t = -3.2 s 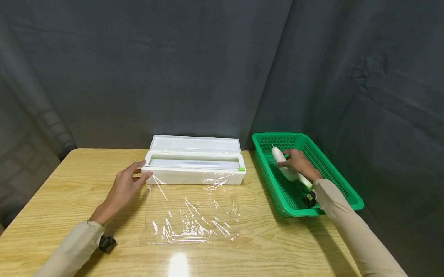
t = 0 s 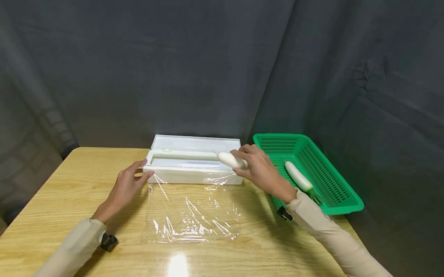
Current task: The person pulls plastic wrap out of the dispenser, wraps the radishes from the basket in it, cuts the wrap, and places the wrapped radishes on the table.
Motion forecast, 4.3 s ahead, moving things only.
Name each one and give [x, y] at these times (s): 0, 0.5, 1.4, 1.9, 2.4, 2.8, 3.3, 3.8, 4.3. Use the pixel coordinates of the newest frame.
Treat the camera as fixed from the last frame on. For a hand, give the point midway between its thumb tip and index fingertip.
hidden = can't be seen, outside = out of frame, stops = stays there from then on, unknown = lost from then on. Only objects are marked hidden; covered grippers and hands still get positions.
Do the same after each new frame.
white radish with green stalks: [234, 162] [226, 168] [209, 190] [199, 200] [191, 207] [188, 212] [189, 213] [190, 212] [193, 211]
right hand: [234, 163] [225, 170] [208, 191] [197, 203] [189, 210] [186, 216] [185, 217] [189, 216] [197, 215]

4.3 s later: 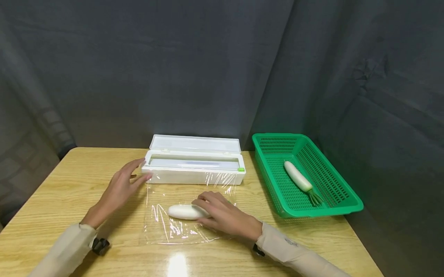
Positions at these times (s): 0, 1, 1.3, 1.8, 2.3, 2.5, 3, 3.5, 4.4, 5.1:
sheet of clear plastic wrap: [190, 221] [190, 221] [192, 221] [192, 220] [192, 217] [192, 214] [192, 208] [192, 205] stops
left hand: [148, 168] [162, 235] [159, 246] [154, 247] [154, 241] [153, 237] [153, 223] [154, 212] [155, 202] [178, 214]
right hand: [196, 215] [211, 234] [217, 239] [220, 240] [223, 236] [222, 231] [222, 216] [224, 206] [226, 206] [211, 215]

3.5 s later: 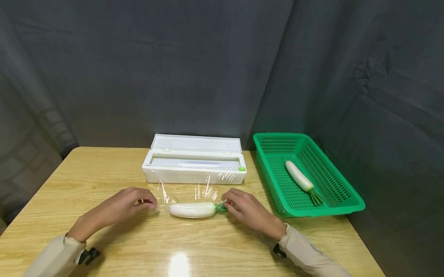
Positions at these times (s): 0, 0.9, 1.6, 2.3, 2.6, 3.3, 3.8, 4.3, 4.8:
white radish with green stalks: [195, 210] [195, 210] [195, 208] [196, 206] [197, 204] [196, 200] [195, 199] [196, 196] [196, 195]
sheet of clear plastic wrap: [192, 204] [192, 202] [194, 201] [195, 199] [195, 198] [195, 196] [195, 195] stops
left hand: [155, 211] [156, 201] [179, 213] [184, 210] [184, 207] [185, 202] [185, 200] [189, 198] [190, 196]
right hand: [224, 205] [227, 206] [212, 215] [211, 210] [212, 206] [211, 202] [206, 201] [205, 199] [208, 197]

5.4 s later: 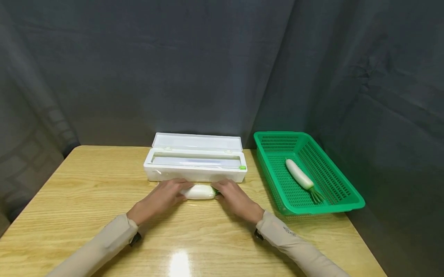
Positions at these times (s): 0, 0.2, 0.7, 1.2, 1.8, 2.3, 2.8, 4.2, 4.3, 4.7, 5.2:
white radish with green stalks: [198, 192] [198, 192] [197, 192] [197, 192] [199, 191] [206, 189] stops
left hand: [190, 192] [190, 193] [191, 193] [191, 192] [192, 192] [205, 184] [225, 171] [247, 167] [246, 167] [246, 167] [242, 169]
right hand: [215, 194] [215, 193] [223, 183] [243, 169] stops

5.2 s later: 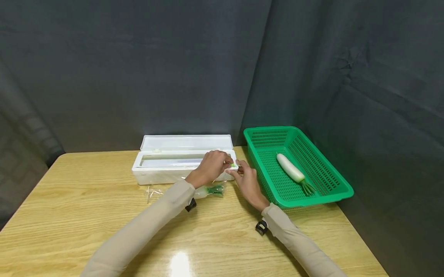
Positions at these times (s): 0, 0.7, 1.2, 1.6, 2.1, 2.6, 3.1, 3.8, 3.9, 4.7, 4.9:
small green sliding cutter: [232, 165] [228, 165] [226, 165] [217, 165] [214, 165] [203, 165] [200, 165] [192, 166] [191, 165] [168, 165] [160, 166]
left hand: [233, 167] [229, 165] [228, 166] [218, 167] [216, 168] [205, 167] [201, 167] [192, 167] [191, 167] [168, 167] [159, 166]

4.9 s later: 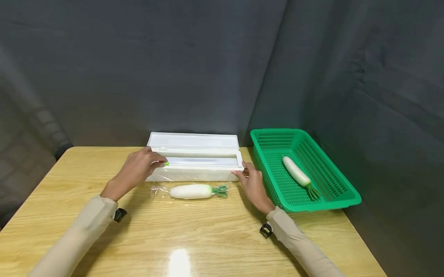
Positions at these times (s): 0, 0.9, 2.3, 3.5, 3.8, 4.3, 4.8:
white radish with green stalks: [194, 192] [194, 192] [196, 191] [195, 193] [195, 193] [195, 194] [196, 205]
sheet of clear plastic wrap: [191, 189] [191, 189] [195, 189] [195, 190] [194, 190] [194, 191] [194, 202]
small green sliding cutter: [166, 164] [145, 163] stops
left hand: [165, 164] [142, 163] [188, 195] [188, 195] [187, 195] [188, 197] [189, 207]
right hand: [239, 168] [240, 168] [207, 196] [205, 196] [203, 198] [204, 198] [206, 211]

